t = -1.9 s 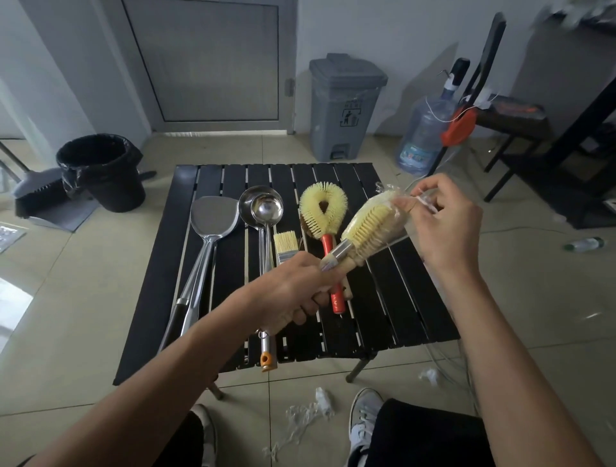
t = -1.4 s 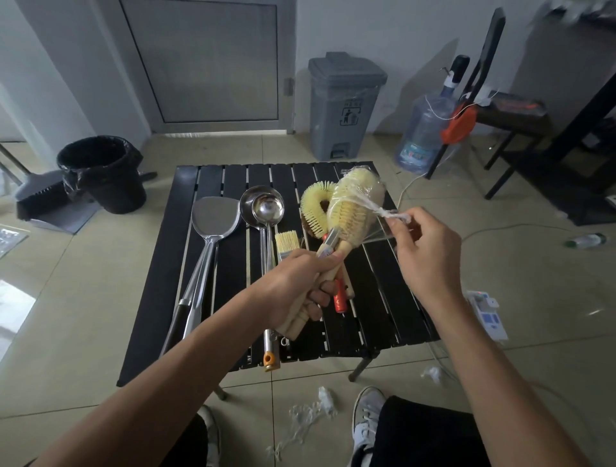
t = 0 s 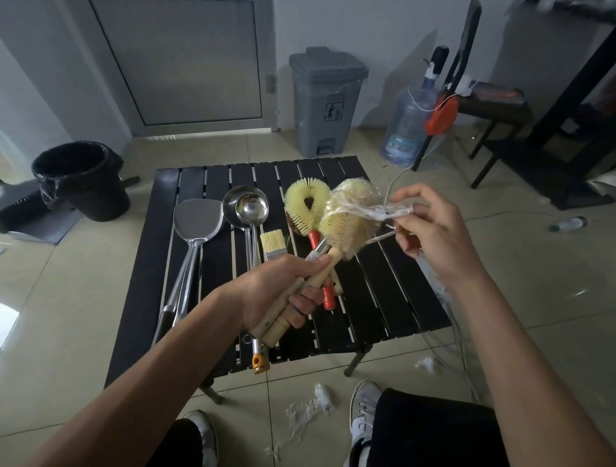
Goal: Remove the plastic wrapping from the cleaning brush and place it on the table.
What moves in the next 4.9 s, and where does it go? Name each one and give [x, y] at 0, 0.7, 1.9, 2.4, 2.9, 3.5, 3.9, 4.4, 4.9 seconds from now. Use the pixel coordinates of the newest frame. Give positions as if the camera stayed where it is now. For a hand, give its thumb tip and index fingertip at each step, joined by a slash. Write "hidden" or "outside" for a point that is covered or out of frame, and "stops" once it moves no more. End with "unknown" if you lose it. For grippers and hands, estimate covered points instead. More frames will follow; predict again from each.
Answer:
pair of wooden-handled scrub brushes: [322, 258] [325, 261] [329, 268] [326, 265] [325, 262] [336, 281] [344, 278] [333, 263] [325, 256]
clear plastic brush wrapping: [364, 208] [358, 220] [380, 227] [365, 239] [361, 245] [370, 262] [395, 251] [383, 244] [370, 231]
left hand: [331, 261]/[329, 286] [334, 268]/[330, 295] [328, 279]/[316, 292] [317, 275]/[304, 285] [312, 271]/[302, 278] [319, 290]/[313, 286] [323, 286]/[319, 277] [319, 270]/[311, 274] [310, 272]/[303, 275]
right hand: [398, 217]/[390, 208] [373, 221]/[380, 219] [393, 206]/[391, 204] [365, 259]/[373, 255] [372, 244]/[373, 235] [367, 241]/[375, 244] [405, 226]/[410, 229] [397, 224]/[405, 229] [369, 234]/[379, 260]

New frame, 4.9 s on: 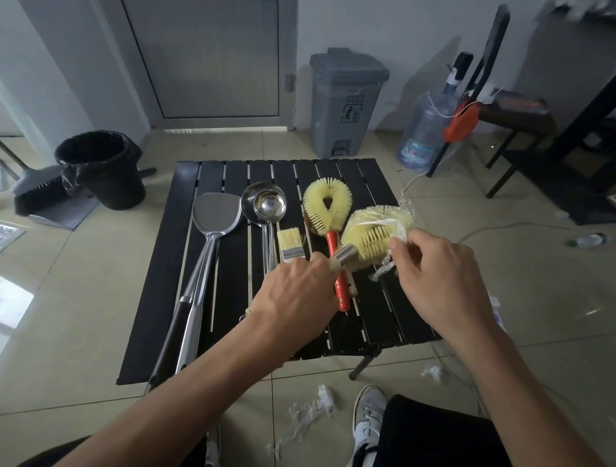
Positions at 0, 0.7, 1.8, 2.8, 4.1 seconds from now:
pair of wooden-handled scrub brushes: [345, 257] [360, 269] [335, 235] [387, 234] [388, 242]
clear plastic brush wrapping: [393, 234] [434, 228] [385, 252] hidden hidden
yellow loop brush with red handle: [332, 236] [332, 236] [332, 236] [332, 236] [352, 229]
left hand: [329, 272]/[322, 275] [356, 284]/[346, 301] [352, 240]/[357, 246] [395, 236]/[416, 256] [346, 254]/[335, 263]
right hand: [392, 237]/[400, 264] [447, 221]/[450, 243] [395, 261]/[384, 264] [379, 280]/[381, 298] [382, 270]/[391, 278]

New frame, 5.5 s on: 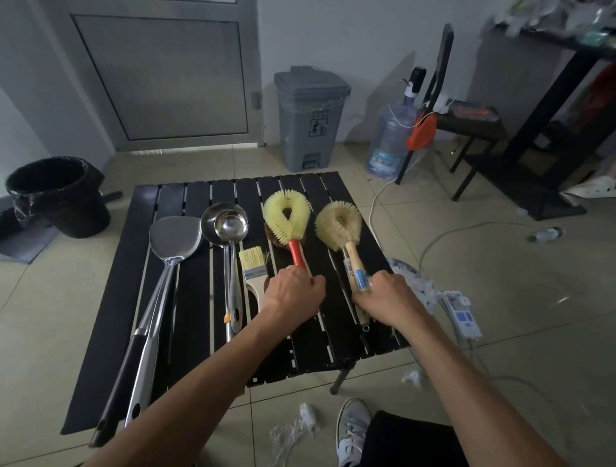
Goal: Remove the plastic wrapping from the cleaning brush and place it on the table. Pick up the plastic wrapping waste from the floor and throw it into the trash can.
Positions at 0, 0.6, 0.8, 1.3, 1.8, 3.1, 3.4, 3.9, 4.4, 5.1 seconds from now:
clear plastic brush wrapping: hidden hidden hidden hidden hidden [373, 283] [383, 286] [442, 293] [426, 298] [392, 266]
left hand: [316, 275]/[306, 288] [302, 280]/[295, 288] [306, 275]/[292, 276] [306, 277]/[296, 283] [316, 272]/[300, 276] [369, 285]/[373, 297] [381, 298]/[379, 315] [394, 326]/[386, 334] [393, 332]/[388, 343] [388, 332]/[383, 340]
right hand: [352, 291]/[366, 289] [344, 284]/[365, 294] [350, 274]/[364, 294] [349, 269]/[364, 286] [368, 259]/[369, 285] [375, 282]/[374, 290] [378, 283]/[388, 290] [448, 287]/[442, 286] [440, 294]/[435, 300] [399, 268]/[396, 264]

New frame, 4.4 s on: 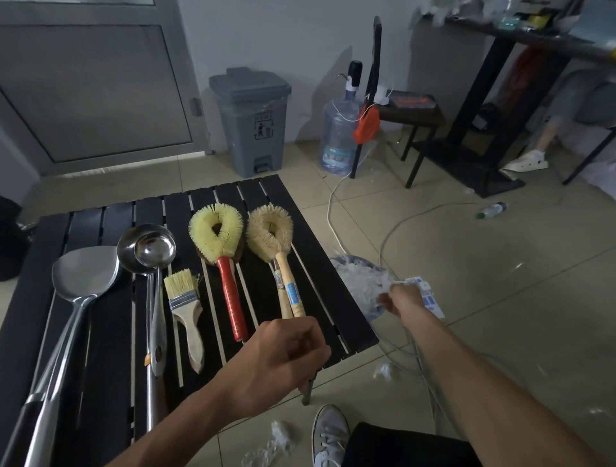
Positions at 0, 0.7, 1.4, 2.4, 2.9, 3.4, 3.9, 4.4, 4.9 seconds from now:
clear plastic brush wrapping: [379, 294] [344, 265] hidden hidden hidden hidden hidden hidden hidden
left hand: [325, 348]/[321, 361] [320, 349]/[313, 360] [319, 363]/[316, 377] outside [345, 427]/[345, 421] [335, 442]/[341, 453] outside outside outside
right hand: [393, 287]/[389, 294] [351, 266]/[348, 262] [371, 258]/[363, 260] [390, 400]/[389, 393] [391, 399]/[394, 388] [382, 381]/[375, 374] [376, 378]/[375, 371] [375, 390]/[379, 387] [305, 432]/[289, 422]

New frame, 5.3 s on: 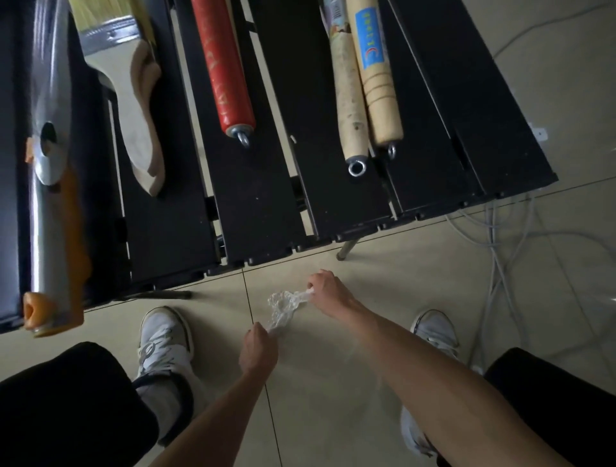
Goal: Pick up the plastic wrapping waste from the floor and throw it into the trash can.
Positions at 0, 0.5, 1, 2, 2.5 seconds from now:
long tangled plastic scrap: [286, 303] [311, 312] [367, 297] [440, 110] hidden
left hand: [270, 335]/[265, 338] [311, 334]/[311, 332] [379, 331]/[375, 330] [474, 258]/[479, 251] [465, 275]/[474, 270]
right hand: [317, 290]/[314, 287] [316, 309]/[307, 292] [382, 311]/[385, 311] [475, 90]/[470, 92] [482, 109]/[476, 99]

